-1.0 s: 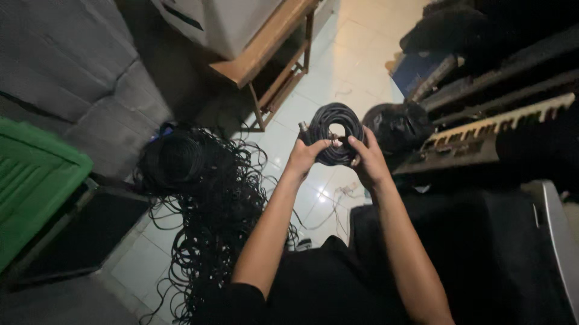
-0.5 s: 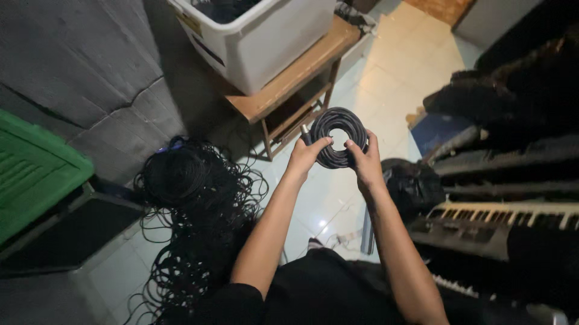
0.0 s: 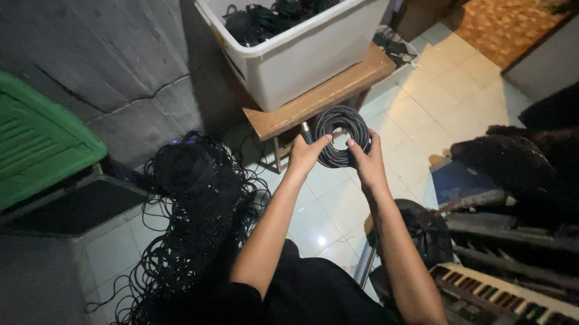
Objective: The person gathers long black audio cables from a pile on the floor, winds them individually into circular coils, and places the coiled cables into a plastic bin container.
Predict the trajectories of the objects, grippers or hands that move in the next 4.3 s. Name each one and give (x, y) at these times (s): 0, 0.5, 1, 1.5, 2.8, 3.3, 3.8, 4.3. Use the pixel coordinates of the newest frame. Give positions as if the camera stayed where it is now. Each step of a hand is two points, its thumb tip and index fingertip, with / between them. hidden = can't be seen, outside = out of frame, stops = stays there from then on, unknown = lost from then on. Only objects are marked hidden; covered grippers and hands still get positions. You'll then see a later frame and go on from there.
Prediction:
coiled black audio cable: (340, 137) (307, 82) (299, 18) outside (264, 5) (261, 12) (261, 22) (261, 22)
left hand: (329, 137)/(323, 136) (296, 81)/(290, 78) (286, 19)/(271, 14) outside (272, 9)/(255, 1) (270, 18)/(254, 10) (246, 14)/(238, 9) (202, 51)/(190, 46)
right hand: (351, 141)/(361, 128) (318, 86)/(327, 73) (310, 19)/(316, 9) outside (273, 16)/(268, 2) (270, 22)/(268, 7) (247, 13)/(240, 2) (208, 53)/(192, 42)

